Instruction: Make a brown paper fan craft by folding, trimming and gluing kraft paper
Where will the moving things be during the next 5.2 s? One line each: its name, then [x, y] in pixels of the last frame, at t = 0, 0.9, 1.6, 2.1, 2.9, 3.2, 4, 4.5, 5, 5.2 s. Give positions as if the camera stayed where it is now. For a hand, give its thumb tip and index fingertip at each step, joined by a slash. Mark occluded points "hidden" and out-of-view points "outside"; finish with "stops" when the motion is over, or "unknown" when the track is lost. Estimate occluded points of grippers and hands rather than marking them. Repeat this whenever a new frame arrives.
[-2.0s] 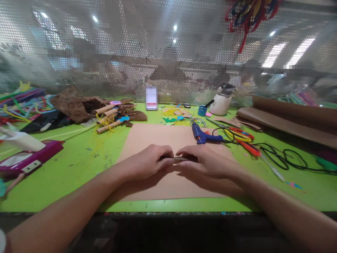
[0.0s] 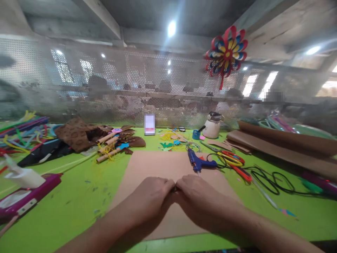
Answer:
pleated brown paper strip: [175, 188] [175, 194] [174, 187] [174, 186] [172, 168] [169, 164] [190, 200] [181, 207] [165, 170] [162, 167]
left hand: [176, 194]/[173, 199] [178, 200]/[174, 211] [170, 192]/[166, 201] [166, 190]/[163, 197] [161, 162]/[159, 168] [160, 159]/[161, 162] [174, 187]/[182, 186] [185, 199]/[184, 203] [168, 169]/[169, 166] [163, 165]/[164, 163]
right hand: [180, 197]/[180, 202] [175, 208]/[178, 209] [180, 190]/[185, 195] [183, 187]/[185, 193] [186, 174]/[183, 183] [181, 175]/[179, 182] [191, 174]/[181, 177] [185, 178]/[179, 182] [215, 142]/[206, 142] [226, 152]/[223, 153]

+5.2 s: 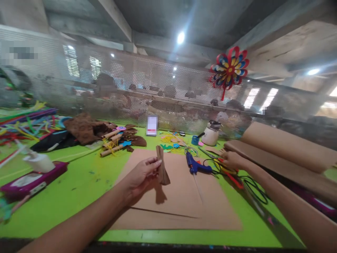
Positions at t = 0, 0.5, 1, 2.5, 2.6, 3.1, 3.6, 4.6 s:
pleated brown paper strip: [162, 166] [160, 165] [150, 156] [139, 149] [139, 149] [142, 150] stops
scissors with yellow and red handles: [221, 160] [218, 162] [219, 157] [170, 171] stops
left hand: [163, 164]/[164, 162] [163, 164]/[162, 160] [150, 154]/[149, 152] [142, 147]/[140, 142] stops
right hand: [222, 159]/[219, 160] [224, 163]/[215, 158] [223, 158]/[219, 154] [176, 197]/[173, 182] stops

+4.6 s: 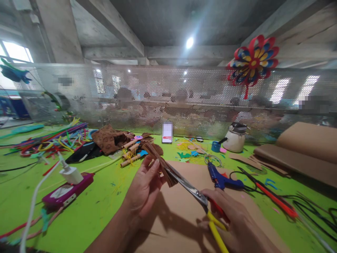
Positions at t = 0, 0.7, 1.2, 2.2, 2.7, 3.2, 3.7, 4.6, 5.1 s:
pleated brown paper strip: [161, 163] [161, 164] [162, 164] [166, 169] [166, 169] [167, 169] [170, 173] [177, 181] [181, 188]
left hand: [160, 162]/[158, 155] [159, 163]/[156, 153] [161, 162]/[158, 154] [165, 167]/[162, 160] [165, 167]/[163, 159] [165, 167]/[163, 159] [169, 170]/[168, 162] [175, 178]/[171, 161] [178, 183]/[173, 166]

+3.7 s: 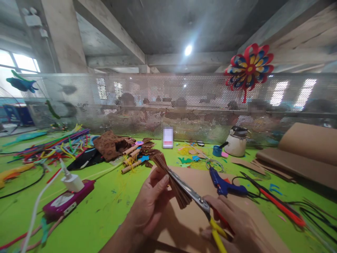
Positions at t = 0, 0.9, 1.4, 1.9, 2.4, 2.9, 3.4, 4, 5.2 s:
pleated brown paper strip: [172, 179] [178, 187] [182, 195] [182, 196] [185, 199] [185, 199] [185, 201] [187, 205] [178, 190]
scissors with yellow and red handles: [203, 204] [203, 205] [205, 209] [205, 210] [206, 212] [206, 212] [206, 211] [205, 211] [219, 186]
left hand: [170, 176]/[169, 169] [177, 184]/[172, 167] [180, 190]/[174, 173] [179, 191]/[173, 172] [181, 194]/[175, 174] [181, 195]/[175, 174] [181, 197]/[175, 175] [183, 199]/[177, 178] [178, 186]/[180, 179]
right hand: [207, 226]/[203, 202] [206, 229]/[201, 207] [203, 230]/[200, 210] [208, 233]/[202, 207] [207, 234]/[201, 207] [203, 231]/[202, 207] unknown

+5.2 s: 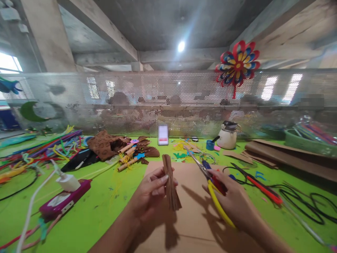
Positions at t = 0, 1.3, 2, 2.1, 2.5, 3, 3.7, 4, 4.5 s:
pleated brown paper strip: [170, 182] [172, 193] [175, 191] [182, 188] [193, 186] [191, 184] [194, 181] [195, 191] [193, 194]
scissors with yellow and red handles: [209, 176] [254, 164] [249, 166] stops
left hand: [170, 178]/[172, 172] [180, 189]/[177, 190] [182, 182]/[182, 188] [188, 180]/[190, 188] [199, 176]/[205, 187] [197, 179]/[203, 184] [199, 186]/[203, 188] [203, 194]/[207, 200] [200, 188]/[200, 205]
right hand: [206, 184]/[205, 173] [244, 161]/[242, 157] [212, 157]/[209, 159] [199, 165]/[194, 163] [198, 170]/[203, 174] [197, 170]/[197, 178] [195, 176]/[195, 185] [194, 181]/[195, 187] [195, 184]/[195, 191]

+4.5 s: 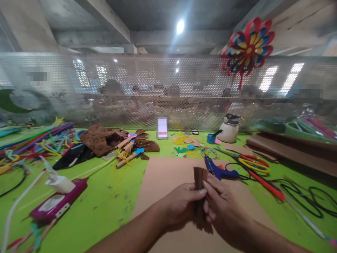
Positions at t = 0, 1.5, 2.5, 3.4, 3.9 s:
pleated brown paper strip: [200, 195] [200, 196] [195, 194] [191, 175] [190, 178]
left hand: [208, 190]/[208, 207] [202, 193]/[211, 202] [201, 205]/[208, 206] [203, 178]/[194, 170] [193, 170]/[191, 173]
right hand: [201, 184]/[200, 191] [203, 185]/[201, 181] [206, 194]/[198, 184] [193, 182]/[200, 187] [194, 184]/[197, 191]

